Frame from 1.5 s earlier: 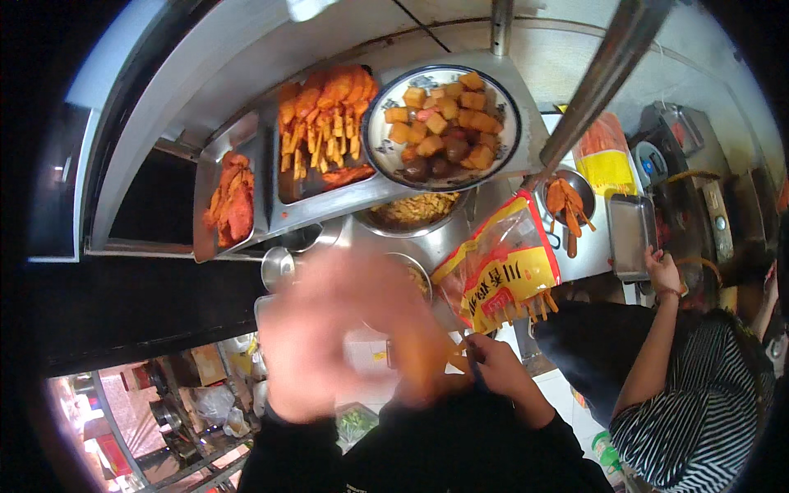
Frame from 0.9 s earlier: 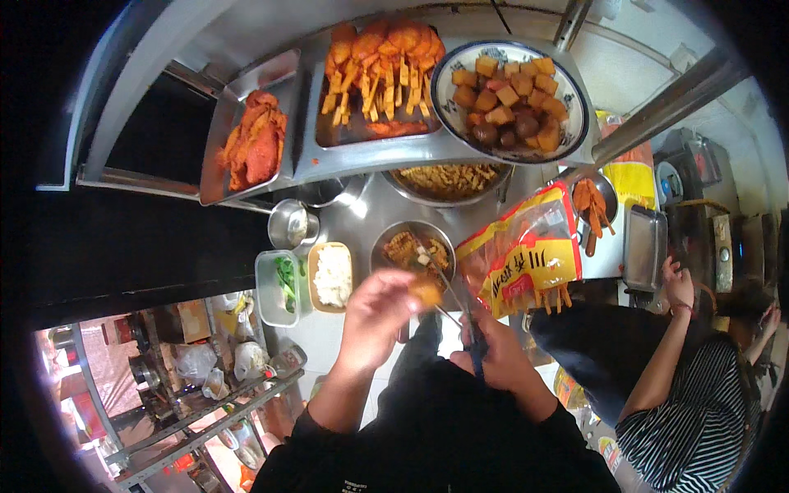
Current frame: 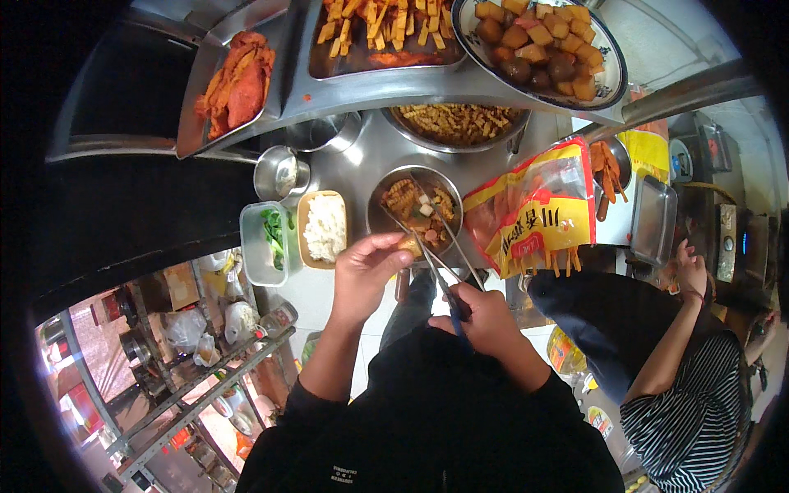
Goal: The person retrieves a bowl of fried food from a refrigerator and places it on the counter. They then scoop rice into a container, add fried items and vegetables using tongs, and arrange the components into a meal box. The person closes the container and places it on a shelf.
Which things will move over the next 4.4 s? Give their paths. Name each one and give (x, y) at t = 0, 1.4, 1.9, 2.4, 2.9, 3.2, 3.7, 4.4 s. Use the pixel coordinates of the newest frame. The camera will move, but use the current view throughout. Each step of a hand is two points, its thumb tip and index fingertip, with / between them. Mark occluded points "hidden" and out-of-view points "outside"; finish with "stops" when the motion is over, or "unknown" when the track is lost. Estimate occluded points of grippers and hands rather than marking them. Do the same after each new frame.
blue-handled scissors: (450, 297) (522, 287) (531, 311) (505, 286) (435, 291) (443, 291) (430, 292) (435, 289)
fried tofu cube: (488, 11) (488, 11) (510, 4) (429, 181) (400, 247) (404, 240) stops
left hand: (405, 256)/(403, 239) (387, 180)/(386, 164) (506, 1)/outside (412, 169)/(414, 152) (394, 251)/(395, 236) (392, 240)/(397, 231) (389, 237)/(393, 227) (400, 237)/(399, 227)
right hand: (433, 325)/(452, 298) (503, 301)/(514, 288) (516, 315)/(526, 302) (484, 317)/(499, 276) (418, 321)/(437, 290) (426, 319)/(445, 293) (413, 310)/(434, 284) (420, 308)/(443, 290)

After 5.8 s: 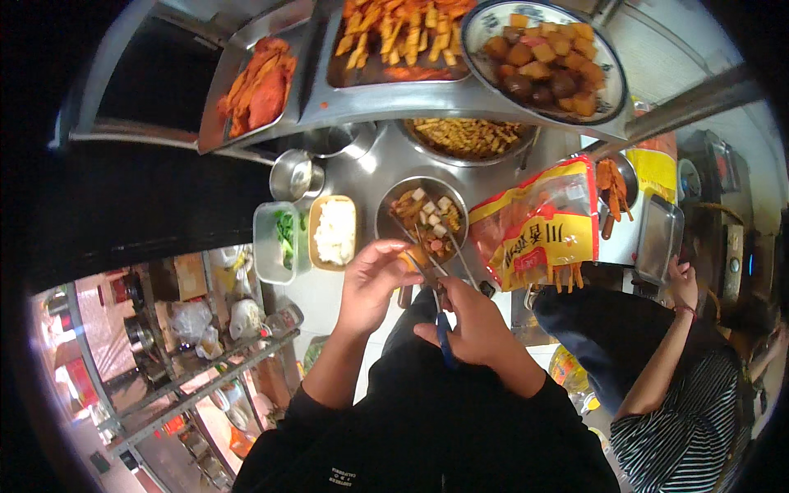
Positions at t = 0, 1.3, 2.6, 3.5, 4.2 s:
blue-handled scissors: (440, 314) (450, 309) (486, 304) (439, 304) (450, 299)
fried tofu cube: hidden hidden (436, 208) (405, 249) hidden
left hand: (401, 264)/(403, 244) (409, 241)/(400, 221) (418, 206)/(423, 186) (402, 260)/(392, 232) (405, 253)/(389, 220)
right hand: (420, 331)/(440, 293) (434, 326)/(455, 313) (464, 321)/(483, 293) (418, 325)/(438, 303) (432, 314)/(453, 303)

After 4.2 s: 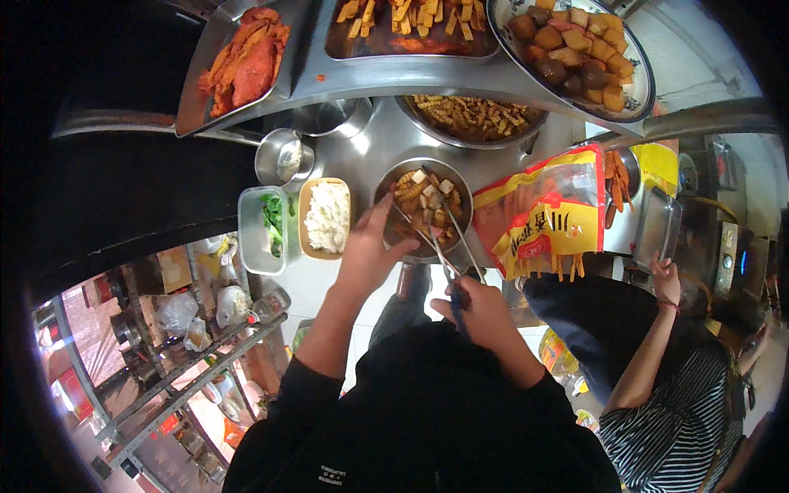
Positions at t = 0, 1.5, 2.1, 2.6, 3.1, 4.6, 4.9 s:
blue-handled scissors: (454, 290) (525, 198) stops
metal tongs: (444, 243) (457, 240) (456, 248) (473, 225) (473, 226) (475, 237) (480, 225)
left hand: (406, 240)/(388, 205) (427, 267)/(420, 257) (429, 268)/(421, 265) (426, 266)/(419, 260) stops
right hand: (436, 306)/(457, 293) (486, 267)/(484, 225) (483, 272)/(474, 230) (504, 250)/(506, 209) (501, 255)/(501, 211) (488, 260)/(487, 221) (490, 256)/(497, 216)

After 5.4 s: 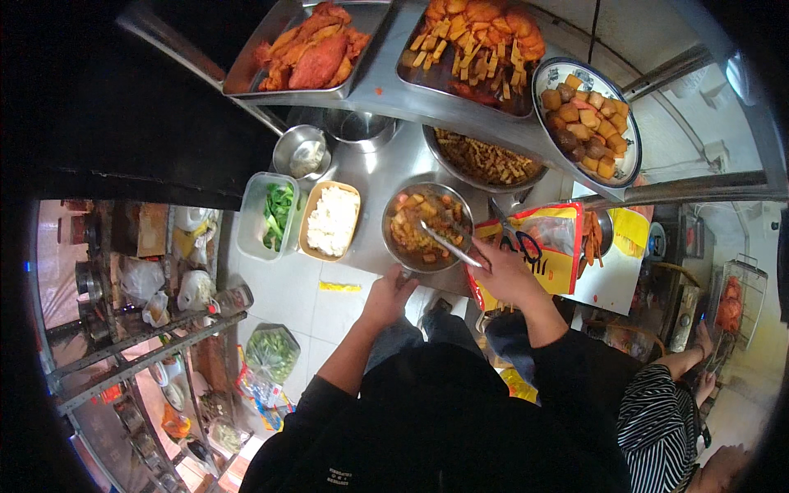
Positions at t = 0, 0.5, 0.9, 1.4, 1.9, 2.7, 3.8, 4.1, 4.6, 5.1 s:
metal tongs: (457, 246) (458, 255) (458, 251) (460, 257) (449, 246) (452, 247) (463, 257) (443, 268) (447, 262) (451, 267)
handful of leafy greens: hidden hidden hidden hidden (286, 213) (274, 200) (422, 222) (422, 231) (438, 226) (417, 232)
left hand: (415, 282)/(404, 275) (417, 280)/(407, 269) (416, 278)/(405, 270) (396, 273)/(386, 266) (273, 218)/(266, 211) (261, 198)/(260, 191) (406, 277)/(402, 274) (410, 274)/(403, 278) (411, 272)/(403, 275) (410, 272)/(401, 271)
right hand: (474, 274)/(477, 240) (476, 285)/(483, 249) (474, 275)/(475, 238) (482, 281)/(488, 246) (475, 299)/(483, 259) (476, 301)/(488, 263) (475, 281)/(480, 250) (463, 305)/(473, 274) (469, 288)/(465, 250) (472, 294)/(481, 260)

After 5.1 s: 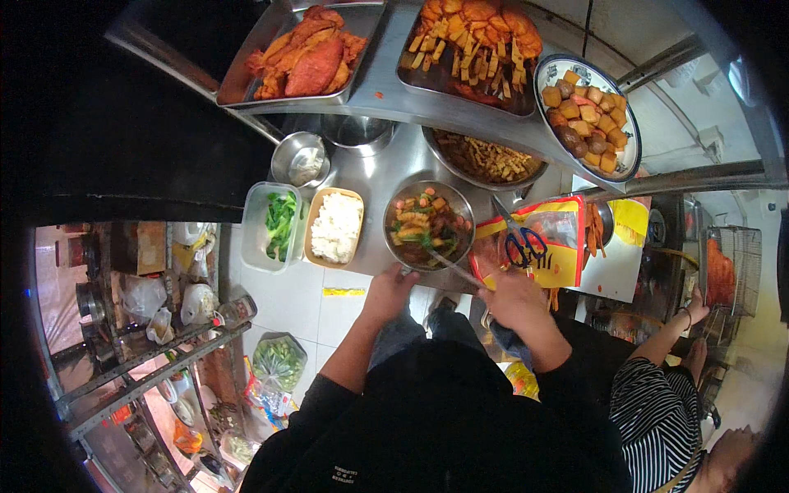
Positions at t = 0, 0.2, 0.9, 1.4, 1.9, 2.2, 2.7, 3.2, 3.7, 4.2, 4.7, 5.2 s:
blue-handled scissors: (518, 235) (518, 235) (518, 235) (518, 235) (518, 235) (520, 237) (525, 262) (451, 307) (460, 306) (455, 307) (449, 305) (529, 252)
metal tongs: (459, 267) (458, 239) (471, 264) (477, 278) (443, 263) stops
fried tofu cube: hidden hidden hidden hidden hidden hidden (439, 155) (421, 268) (421, 261) (420, 261) (420, 266) hidden
handful of leafy greens: (422, 234) (433, 214) (434, 226) stops
single green vegetable leaf: hidden (420, 179) (424, 173) (409, 168) (470, 205) hidden hidden hidden hidden hidden hidden hidden
left hand: (417, 274)/(407, 273) (418, 276)/(408, 275) (391, 203)/(390, 199) (394, 182)/(394, 173) (453, 214)/(454, 195) (575, 134)/(590, 120) (436, 157)/(442, 140) (412, 280)/(412, 261) (421, 269)/(419, 255) (417, 269)/(416, 258) (422, 271)/(421, 262) (408, 290)/(397, 286)
right hand: (481, 292)/(487, 259) (484, 273)/(486, 239) (486, 301)/(490, 271) (486, 331)/(501, 294) (457, 291)/(463, 256) (492, 268)/(504, 247) (523, 281)/(522, 245) (433, 334)/(443, 303) (441, 329)/(452, 305) (437, 329)/(451, 309) (433, 327)/(447, 310) (524, 266)/(538, 254)

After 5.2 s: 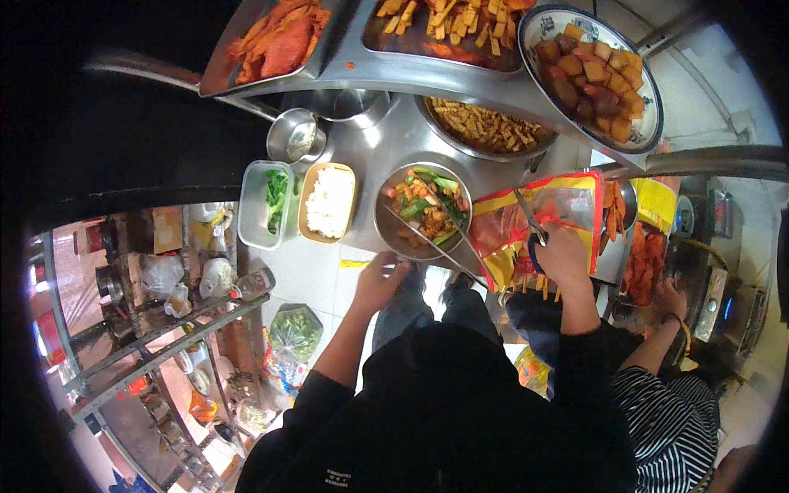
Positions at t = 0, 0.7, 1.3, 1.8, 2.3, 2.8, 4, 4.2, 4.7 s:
blue-handled scissors: (535, 232) (518, 198) stops
metal tongs: (444, 242) (471, 225) (445, 216) (439, 265) (439, 265) (439, 265) (386, 201) (391, 200) (401, 204)
steel saucepan with wooden handle: (423, 211) (423, 208) (424, 208) (384, 236) (274, 296) (319, 252) (339, 179) (336, 179) (329, 177)
handful of leafy greens: (434, 201) (430, 203) (417, 209) (401, 231) (290, 292) (328, 247) (347, 187) (352, 187) (357, 192)
left hand: (406, 267)/(397, 262) (417, 261)/(419, 266) (418, 259)/(416, 267) (379, 292)/(379, 311) (290, 352)/(301, 367) (326, 305)/(336, 324) (333, 233)/(326, 237) (333, 234)/(323, 243) (322, 236)/(312, 243)
right hand: (531, 247)/(547, 234) (502, 254)/(492, 208) (478, 247)/(475, 202) (503, 221)/(496, 212) (353, 213)/(362, 218) (394, 249)/(407, 219) (412, 233)/(403, 192) (416, 229)/(409, 190) (417, 233)/(415, 195)

